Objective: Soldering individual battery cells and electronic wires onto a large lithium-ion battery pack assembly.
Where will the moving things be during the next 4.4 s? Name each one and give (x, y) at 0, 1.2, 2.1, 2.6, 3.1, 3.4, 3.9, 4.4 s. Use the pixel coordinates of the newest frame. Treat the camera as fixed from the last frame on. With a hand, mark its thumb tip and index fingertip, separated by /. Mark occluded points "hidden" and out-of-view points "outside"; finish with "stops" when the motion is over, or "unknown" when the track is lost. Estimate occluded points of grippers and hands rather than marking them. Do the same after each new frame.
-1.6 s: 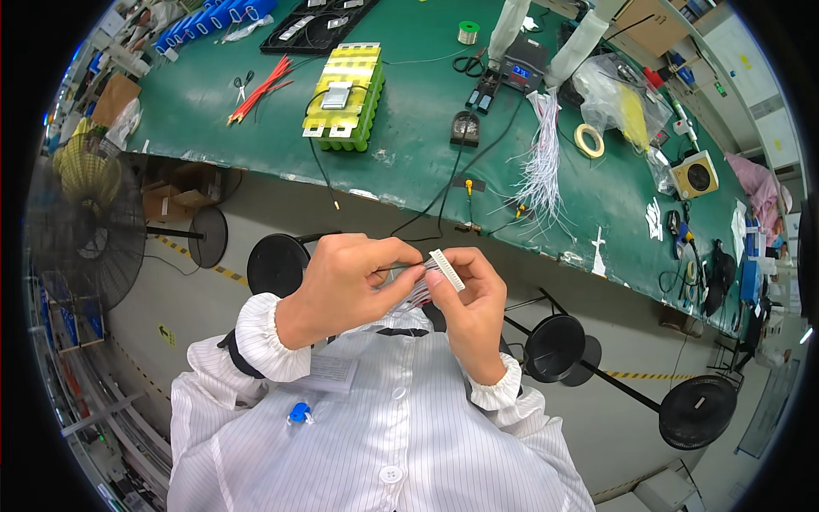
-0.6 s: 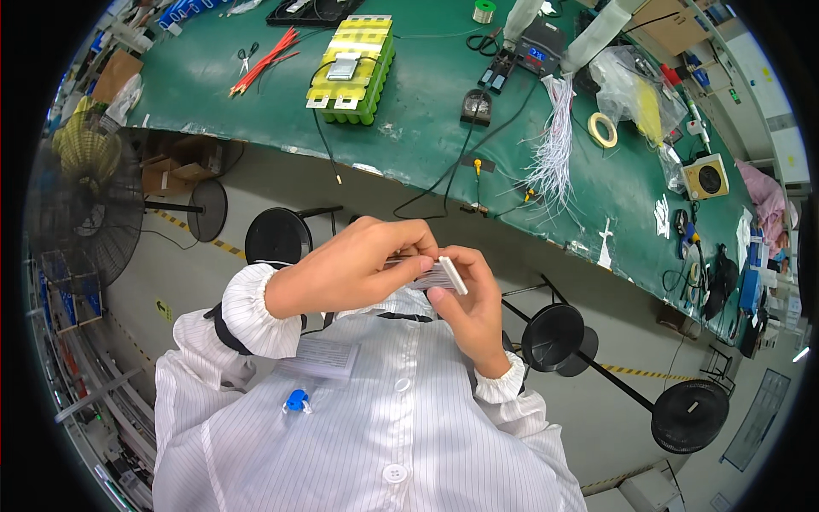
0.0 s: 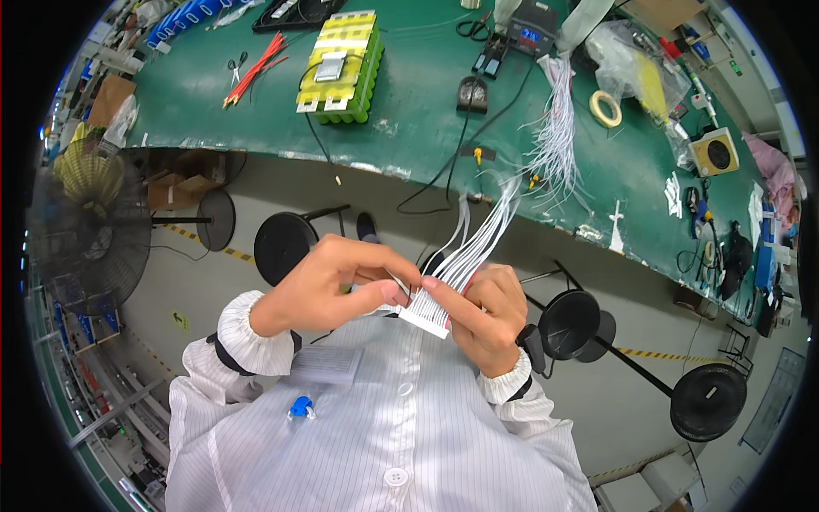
white wire harness with connector: (458, 266) (441, 277) (453, 271) (459, 272) (459, 273) (460, 274) (456, 271) (450, 265)
left hand: (400, 300)/(413, 286) (401, 294)/(395, 282) (417, 281)/(412, 281) (408, 265)/(412, 269) (398, 232)/(388, 279) (381, 228)/(381, 279) (392, 239)/(412, 265) (385, 253)/(408, 266)
right hand: (437, 306)/(427, 280) (410, 294)/(409, 284) (421, 289)/(418, 282) (427, 285)/(426, 280) (433, 283)/(432, 276) (437, 283)/(434, 277) (436, 278)/(433, 272) (428, 281)/(424, 272)

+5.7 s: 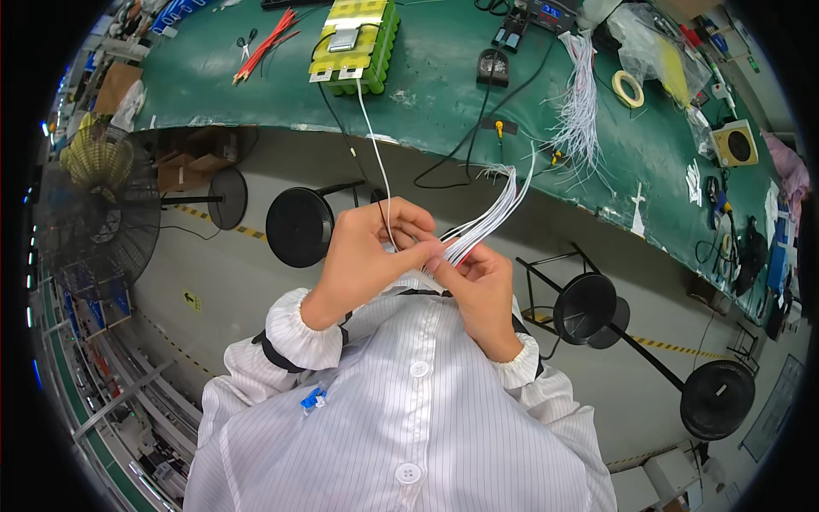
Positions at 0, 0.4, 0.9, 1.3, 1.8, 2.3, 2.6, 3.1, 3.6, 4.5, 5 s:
white wire harness with connector: (466, 239) (465, 238) (457, 241) (454, 239) (457, 237) (455, 234) (458, 230) (454, 226) (436, 225) (435, 222) (435, 210)
left hand: (431, 250)/(426, 227) (431, 268)/(435, 251) (339, 234)/(359, 257) (412, 235)/(423, 245) (435, 249)/(442, 238) (403, 227)/(398, 265) (428, 231)/(439, 227) (436, 235)/(435, 235) (392, 225)/(402, 267) (428, 233)/(417, 247) (423, 218)/(432, 235)
right hand: (432, 261)/(432, 247) (436, 257)/(437, 245) (433, 256)/(432, 244) (442, 255)/(441, 237) (438, 255)/(439, 235) (446, 249)/(445, 235) (448, 246)/(451, 229) (440, 250)/(445, 236) (436, 245)/(441, 230) (445, 239)/(443, 227) (438, 236)/(442, 223)

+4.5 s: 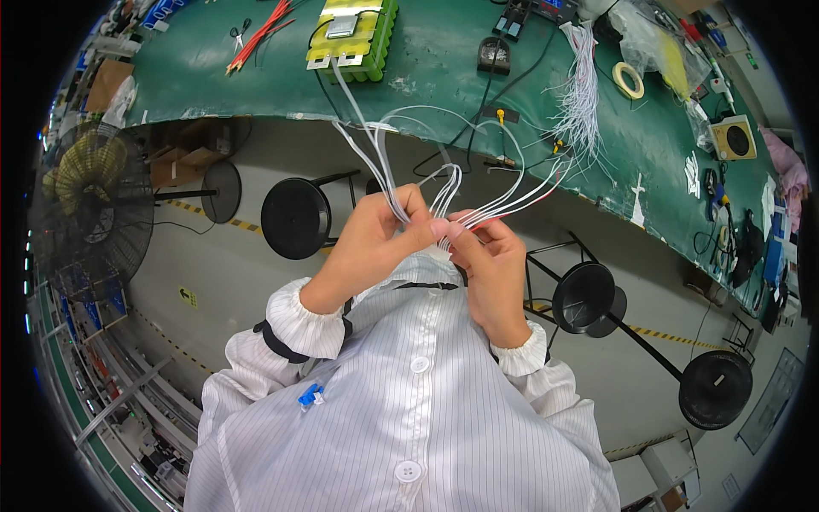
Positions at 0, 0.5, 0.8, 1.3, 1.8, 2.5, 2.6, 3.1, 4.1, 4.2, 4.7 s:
white wire harness with connector: (444, 211) (444, 199) (445, 201) (443, 205) (442, 203) (440, 204) (440, 205) (435, 208) (390, 178) (385, 175) (349, 189)
left hand: (439, 222)/(426, 237) (433, 207)/(442, 225) (444, 216)/(444, 217) (441, 215)/(441, 214) (427, 204)/(433, 230) (444, 212)/(447, 207) (441, 212)/(446, 208) (439, 223)/(438, 221) (404, 175)/(429, 193) (395, 167)/(424, 186) (384, 200)/(407, 216)
right hand: (454, 229)/(451, 216) (447, 226)/(450, 212) (445, 230)/(452, 217) (448, 230)/(453, 219) (458, 224)/(454, 215) (453, 228)/(450, 223) (452, 229)/(449, 224) (446, 234)/(443, 228) (397, 266)/(408, 224) (394, 270)/(406, 219) (396, 251)/(390, 213)

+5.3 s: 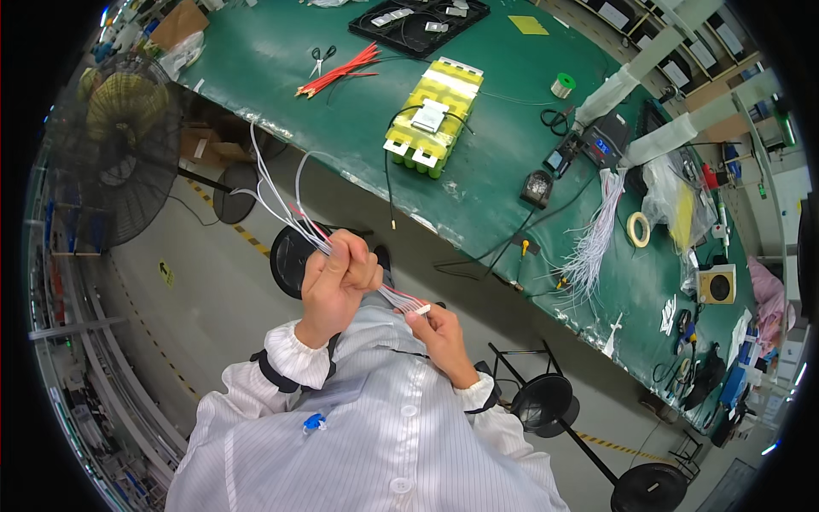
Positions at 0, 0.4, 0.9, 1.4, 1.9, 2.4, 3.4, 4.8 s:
white wire harness with connector: (338, 253) (322, 190) (336, 204) (531, 269) (484, 190) (466, 186) (480, 223) (451, 249)
yellow and green battery pack: (435, 115) (435, 115) (435, 115) (435, 115) (435, 115) (432, 122) (415, 112) (415, 112)
left hand: (331, 237)/(355, 264) (317, 170)/(337, 195) (316, 156)/(325, 170) (364, 182)/(365, 170) (347, 131)/(345, 125) (381, 170)/(392, 137) (364, 248)/(370, 250) (268, 245)/(273, 243)
right hand: (406, 317)/(397, 310) (379, 268)/(368, 289) (407, 280)/(405, 309) (531, 281)/(517, 285) (466, 188)/(463, 185) (435, 195)/(432, 193) (450, 243)/(477, 229) (413, 272)/(423, 264)

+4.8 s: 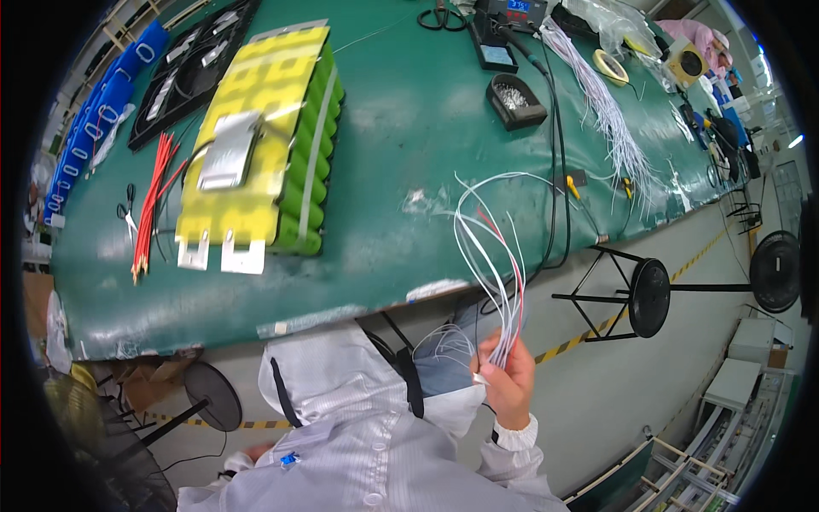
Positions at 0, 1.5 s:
white wire harness with connector: (499, 284) (405, 320)
left hand: (283, 439)/(284, 430) (321, 327)/(362, 329)
right hand: (486, 366)/(485, 341) (397, 376)/(404, 362)

